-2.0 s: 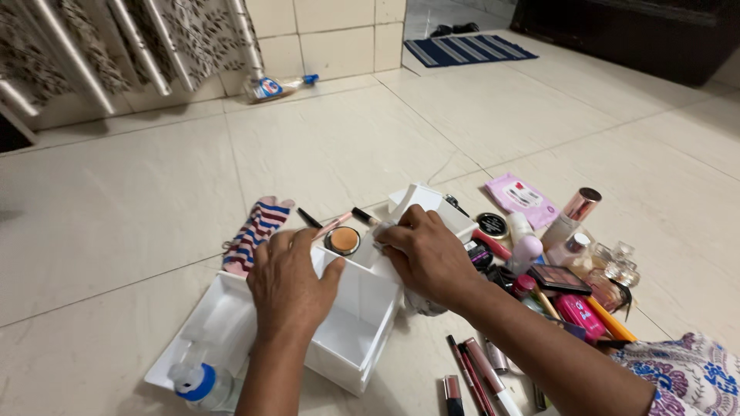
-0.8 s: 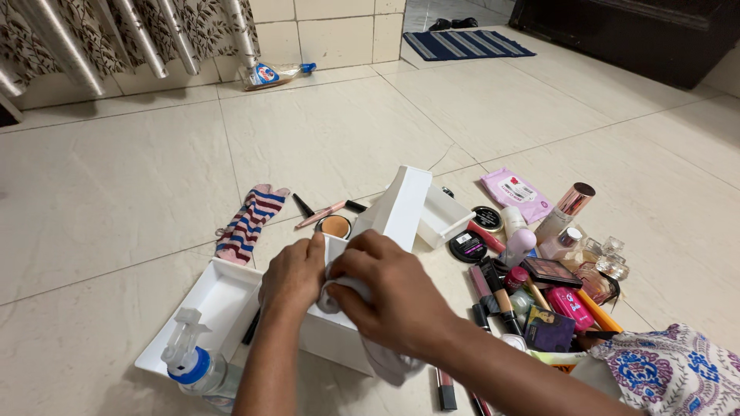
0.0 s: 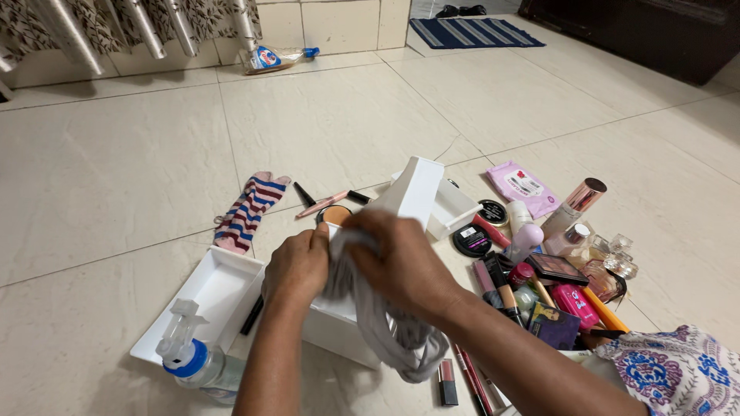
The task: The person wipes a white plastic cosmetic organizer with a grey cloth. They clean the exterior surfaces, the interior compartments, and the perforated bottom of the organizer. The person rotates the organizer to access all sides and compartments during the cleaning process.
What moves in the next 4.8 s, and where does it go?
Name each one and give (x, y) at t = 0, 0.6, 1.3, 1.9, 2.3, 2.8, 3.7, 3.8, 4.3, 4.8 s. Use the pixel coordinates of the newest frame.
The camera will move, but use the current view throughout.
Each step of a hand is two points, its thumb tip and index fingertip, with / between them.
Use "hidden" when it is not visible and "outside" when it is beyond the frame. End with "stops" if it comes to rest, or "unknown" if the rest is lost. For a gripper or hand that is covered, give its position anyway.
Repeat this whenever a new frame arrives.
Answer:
white plastic cosmetic organizer: (370, 260) (370, 259) (379, 241) (381, 252) (383, 253) (402, 260) (390, 247) (388, 245) (382, 251) (382, 265)
grey cloth: (384, 314) (384, 292) (400, 254) (412, 310) (417, 307) (396, 297) (420, 298) (419, 296) (453, 246) (380, 173)
left hand: (326, 226)/(324, 249) (319, 269)/(317, 250) (330, 255)/(340, 224) (341, 255)/(358, 232) (343, 251)/(358, 225) (340, 260)/(352, 243) (358, 266)/(376, 237) (356, 270)/(372, 240) (353, 278)/(368, 246) (354, 287)/(362, 258)
right hand: (353, 250)/(346, 226) (378, 270)/(358, 248) (411, 245)/(409, 229) (312, 313)/(315, 293) (331, 319)/(333, 301) (394, 275)/(371, 257) (414, 231)/(408, 221) (406, 230)/(401, 222) (475, 176)/(453, 173) (405, 102)/(397, 92)

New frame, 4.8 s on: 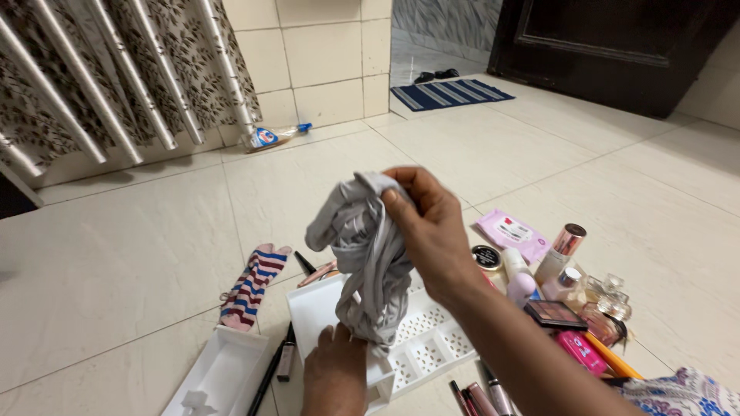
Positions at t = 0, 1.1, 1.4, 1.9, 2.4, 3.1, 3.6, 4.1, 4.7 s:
grey cloth: (368, 254) (320, 314) (322, 308) (342, 362) (331, 304) (334, 321) (328, 314) (319, 334) (331, 358)
left hand: (356, 360)/(362, 328) (289, 315)/(282, 302) (289, 313)/(287, 301) (286, 311)/(286, 301) (287, 306)/(290, 299) (292, 308)/(292, 304) (286, 304)/(290, 297) (283, 303)/(291, 302) (284, 305)/(290, 304)
right hand: (384, 193)/(377, 184) (327, 366)/(309, 324) (316, 347)/(309, 314) outside/(333, 377) (319, 345)/(313, 311) (331, 358)/(340, 334) (324, 357)/(328, 332) (332, 372)/(312, 346) (347, 409)/(324, 379)

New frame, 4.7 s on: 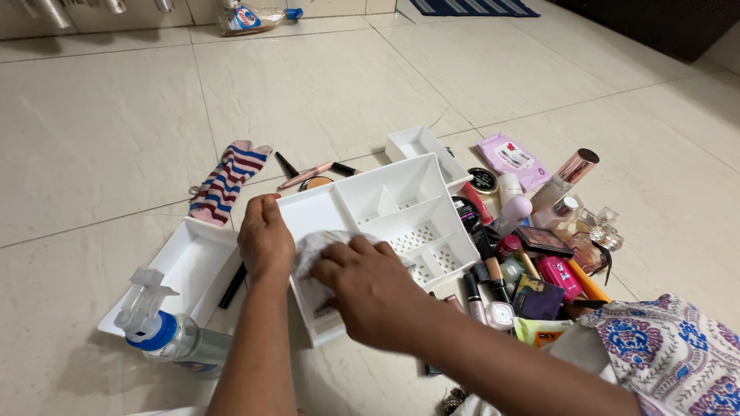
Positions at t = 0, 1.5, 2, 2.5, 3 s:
grey cloth: (324, 252) (413, 211) (435, 253) (424, 269) (406, 264)
left hand: (270, 199)/(277, 200) (375, 217)/(363, 205) (370, 231)/(370, 212) (367, 232)/(368, 212) (358, 233)/(359, 214)
right hand: (338, 300)/(315, 272) (423, 205)/(416, 178) (372, 260)/(371, 250) (412, 233)/(421, 233) (387, 249)/(391, 239)

